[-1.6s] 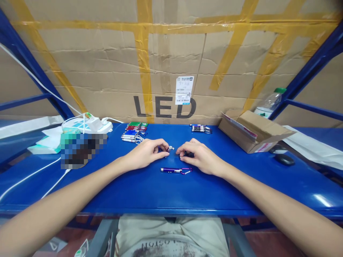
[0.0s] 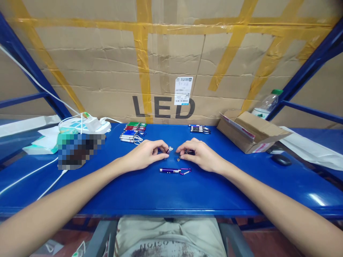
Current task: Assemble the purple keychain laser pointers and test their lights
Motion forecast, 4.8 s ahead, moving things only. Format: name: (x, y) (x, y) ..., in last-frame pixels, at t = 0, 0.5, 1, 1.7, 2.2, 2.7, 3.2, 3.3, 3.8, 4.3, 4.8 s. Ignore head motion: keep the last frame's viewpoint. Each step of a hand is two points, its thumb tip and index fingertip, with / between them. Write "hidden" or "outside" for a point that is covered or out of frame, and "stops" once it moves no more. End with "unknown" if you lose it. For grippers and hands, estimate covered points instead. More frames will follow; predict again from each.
purple laser pointer body: (167, 151) (167, 151) (168, 151) (168, 152) (169, 152) (171, 155) (172, 156) (172, 155) (172, 154) (167, 149) (170, 157)
small silver button battery: (178, 160) (178, 160) (178, 160) (178, 159) (178, 158) (176, 156) (176, 156) (176, 155) (176, 153) hidden hidden
left hand: (169, 155)/(169, 152) (169, 155)/(169, 153) (170, 155)/(169, 152) (170, 156)/(170, 153) (170, 157)/(171, 154) (171, 159)/(173, 157) (172, 159)/(173, 157) (172, 159)/(173, 157) (172, 158)/(174, 155) (170, 153)/(174, 149) (169, 159)/(174, 156)
right hand: (180, 156)/(176, 154) (183, 153)/(178, 152) (182, 154)/(178, 154) (179, 160)/(172, 155) (179, 158)/(171, 151) (179, 156)/(171, 148) (178, 156)/(173, 147) (178, 156)/(173, 147) (180, 154)/(174, 146) (183, 152)/(176, 145) (182, 154)/(177, 149)

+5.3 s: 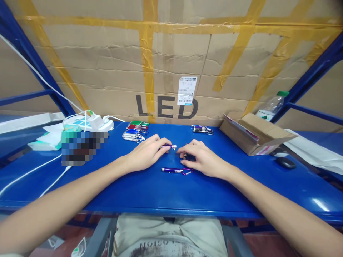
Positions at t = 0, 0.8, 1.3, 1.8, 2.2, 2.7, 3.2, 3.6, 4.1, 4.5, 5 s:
purple laser pointer body: (169, 146) (171, 149) (173, 151) (175, 155) (175, 154) (175, 155) (175, 156) (173, 152) stops
left hand: (169, 147)/(172, 146) (173, 154)/(172, 150) (175, 157)/(174, 153) (178, 160)/(176, 158) (178, 161)/(176, 159) (177, 160)/(176, 158) (174, 157)/(177, 154) stops
right hand: (181, 161)/(176, 156) (182, 161)/(176, 154) (183, 155)/(176, 147) (181, 154)/(176, 141) (179, 154)/(175, 141) (180, 154)/(175, 142) (185, 152)/(178, 146) (187, 160)/(176, 150) (185, 158)/(175, 148) (182, 152)/(178, 138) (182, 151)/(178, 138)

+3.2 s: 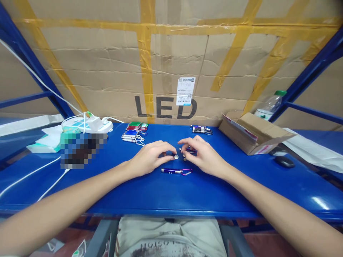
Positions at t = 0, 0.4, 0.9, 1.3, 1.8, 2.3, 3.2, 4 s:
purple laser pointer body: (175, 156) (172, 152) (173, 152) (174, 155) (174, 153) (172, 149) (173, 150) (174, 151)
right hand: (185, 152)/(177, 146) (186, 160)/(176, 151) (184, 158)/(175, 148) (181, 152)/(177, 139) (182, 151)/(177, 139) (188, 153)/(181, 148) (185, 149)/(180, 143) (183, 150)/(178, 142)

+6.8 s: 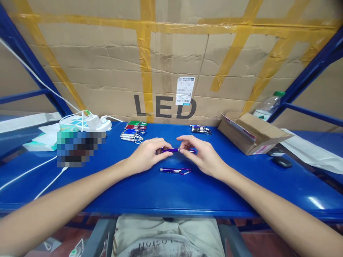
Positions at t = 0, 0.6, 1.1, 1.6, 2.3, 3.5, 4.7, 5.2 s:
end cap with purple carabiner: (189, 150) (187, 150) (186, 149) (186, 149) (182, 152) (185, 149) (180, 148) (181, 147)
right hand: (182, 150)/(177, 141) (178, 152)/(178, 143) (178, 149)/(178, 145) (179, 149)/(177, 145) (179, 150)/(177, 146) (181, 151)/(185, 153) (181, 146)/(181, 156) (180, 148)/(183, 158)

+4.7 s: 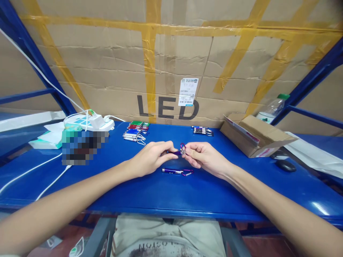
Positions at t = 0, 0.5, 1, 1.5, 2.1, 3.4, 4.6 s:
purple laser pointer body: (174, 153) (175, 150) (171, 145) (171, 141) (172, 145) (172, 166) (171, 167)
end cap with purple carabiner: (183, 149) (183, 148) (184, 145) (187, 141) (183, 146) (183, 167) (186, 167)
left hand: (176, 156)/(174, 156) (175, 153)/(173, 153) (171, 148)/(174, 143) (172, 144)/(174, 139) (173, 138)/(165, 152) (173, 164)/(171, 164) (166, 147)/(167, 145)
right hand: (183, 147)/(184, 157) (183, 149)/(185, 159) (188, 142)/(191, 153) (193, 141)/(190, 145) (189, 142)/(189, 151) (185, 162)/(188, 167) (183, 155)/(175, 153)

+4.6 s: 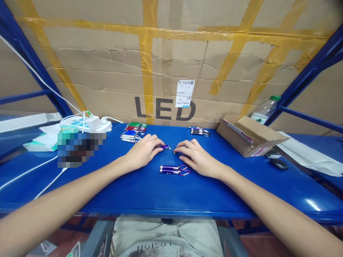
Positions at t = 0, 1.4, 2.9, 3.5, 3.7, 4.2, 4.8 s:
purple laser pointer body: (165, 147) (162, 141) (164, 144) (165, 144) (166, 145) (172, 152) (174, 154)
left hand: (164, 148)/(164, 146) (165, 145)/(164, 143) (166, 147)/(165, 145) (167, 148)/(166, 145) (167, 149)/(167, 146) (172, 157)/(174, 154) (173, 158)/(175, 155)
right hand: (180, 155)/(172, 153) (177, 156)/(170, 150) (183, 151)/(175, 150) (182, 154)/(178, 153) (183, 153)/(179, 150) (183, 152)/(178, 144) (179, 154)/(175, 143)

